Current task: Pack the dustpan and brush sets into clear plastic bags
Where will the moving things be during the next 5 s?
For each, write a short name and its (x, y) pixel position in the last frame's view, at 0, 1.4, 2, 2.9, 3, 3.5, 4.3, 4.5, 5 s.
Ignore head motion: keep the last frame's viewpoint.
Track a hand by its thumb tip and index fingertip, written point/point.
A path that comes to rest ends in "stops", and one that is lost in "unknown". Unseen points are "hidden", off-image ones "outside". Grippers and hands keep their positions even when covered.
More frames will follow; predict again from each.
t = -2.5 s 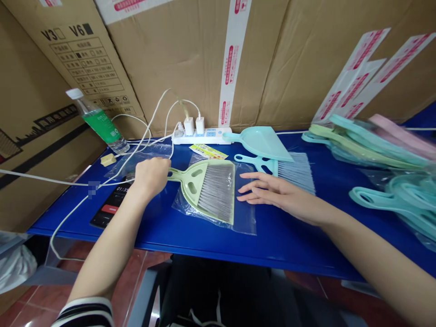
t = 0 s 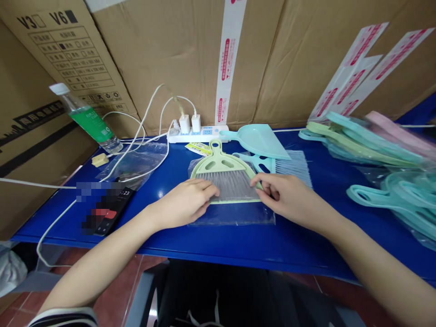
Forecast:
left hand: (207, 202)/(216, 201) (196, 197)/(192, 201) (185, 198)/(189, 198) (183, 196)/(187, 200) (183, 197)/(187, 201) (184, 198)/(188, 200) (204, 204)/(212, 204) (204, 203)/(212, 207) (201, 203)/(219, 206)
right hand: (258, 190)/(250, 191) (248, 200)/(259, 202) (248, 202)/(259, 201) (248, 198)/(259, 202) (248, 199)/(259, 202) (249, 203)/(258, 201) (246, 205)/(259, 212) (244, 199)/(258, 211) (236, 199)/(263, 208)

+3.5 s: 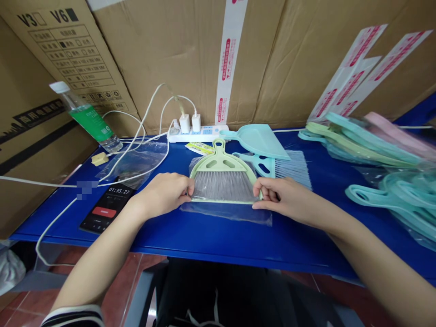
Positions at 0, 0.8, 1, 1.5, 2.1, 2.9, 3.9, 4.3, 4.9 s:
left hand: (184, 197)/(188, 199) (204, 203)/(212, 203) (204, 203)/(212, 206) (201, 202)/(219, 205) (202, 203)/(220, 204) (196, 197)/(212, 194) (193, 207)/(212, 194) (193, 207)/(215, 198) (202, 203)/(212, 196)
right hand: (249, 203)/(258, 200) (246, 204)/(258, 211) (245, 198)/(258, 211) (236, 198)/(263, 207) (245, 202)/(260, 199) (248, 202)/(261, 202) (248, 199)/(263, 204) (250, 199)/(263, 205) (248, 199)/(252, 208)

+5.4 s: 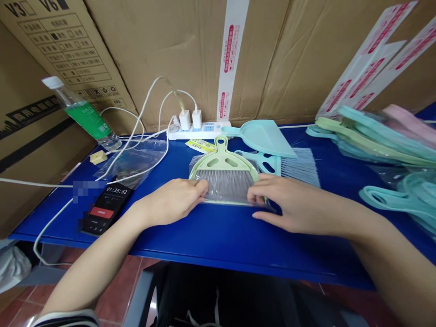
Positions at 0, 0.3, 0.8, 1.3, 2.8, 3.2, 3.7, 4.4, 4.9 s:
green dustpan and brush set: (223, 175) (224, 176) (224, 175) (224, 176) (224, 175) (224, 176) (226, 180) (227, 185) (226, 185)
clear plastic bag: (227, 183) (227, 182) (227, 182) (226, 182) (226, 183) (226, 183) (228, 187) (230, 192) (230, 192)
left hand: (203, 198)/(198, 203) (202, 195)/(197, 201) (204, 190)/(199, 194) (202, 190)/(198, 194) (197, 181)/(197, 184) (186, 181)/(202, 180) (185, 186)/(205, 182) (199, 195)/(229, 196) (204, 200)/(231, 199)
right hand: (252, 211)/(259, 214) (257, 200)/(258, 208) (253, 194)/(258, 203) (250, 187)/(252, 194) (250, 188)/(249, 187) (259, 189)/(249, 186) (266, 194)/(253, 195) (271, 202)/(254, 201) (250, 199)/(244, 207)

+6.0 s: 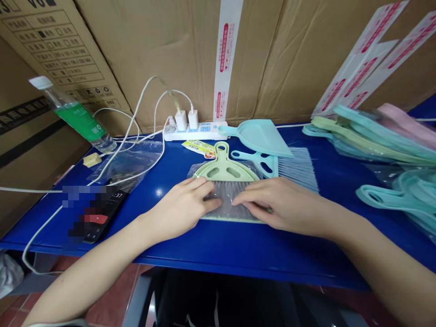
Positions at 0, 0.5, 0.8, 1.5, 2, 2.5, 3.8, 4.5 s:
left hand: (204, 203)/(219, 203) (208, 203)/(230, 202) (209, 203)/(227, 203) (196, 199)/(211, 205) (189, 197)/(202, 207) (188, 194)/(195, 208) (199, 197)/(206, 202) (197, 202)/(217, 206)
right hand: (247, 202)/(231, 211) (250, 202)/(232, 211) (252, 200)/(233, 209) (258, 197)/(238, 207) (262, 195)/(245, 208) (265, 193)/(250, 208) (259, 187)/(252, 199) (260, 196)/(239, 206)

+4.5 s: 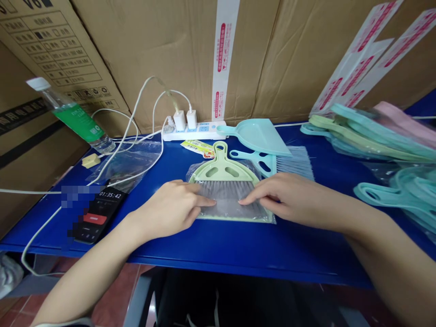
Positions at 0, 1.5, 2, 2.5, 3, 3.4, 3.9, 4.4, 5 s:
left hand: (196, 202)/(216, 206) (187, 195)/(184, 208) (191, 197)/(188, 209) (192, 201)/(200, 207) (193, 204)/(211, 203) (196, 207)/(219, 203) (192, 203)/(211, 206) (198, 209)/(219, 207) (197, 207)/(216, 205)
right hand: (258, 195)/(237, 205) (266, 190)/(260, 206) (262, 191)/(257, 207) (260, 192)/(255, 208) (257, 194)/(250, 208) (255, 196)/(239, 207) (260, 191)/(247, 206) (254, 200)/(227, 207) (255, 197)/(230, 203)

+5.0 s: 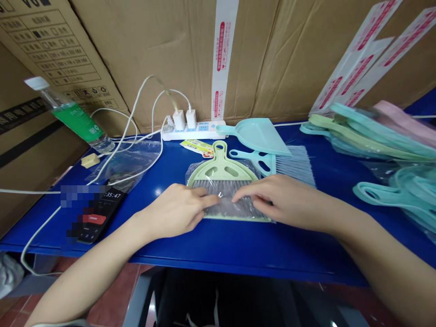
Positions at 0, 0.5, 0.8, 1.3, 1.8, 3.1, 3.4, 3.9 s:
left hand: (197, 206)/(215, 204) (198, 208)/(213, 205) (199, 208)/(221, 205) (192, 203)/(199, 209) (198, 207)/(218, 204) (189, 201)/(194, 205) (189, 202)/(194, 209) (184, 195)/(182, 207)
right hand: (254, 196)/(229, 202) (253, 199)/(231, 207) (252, 201)/(226, 205) (258, 193)/(249, 206) (252, 198)/(229, 204) (254, 194)/(239, 206) (253, 195)/(237, 207) (261, 190)/(257, 206)

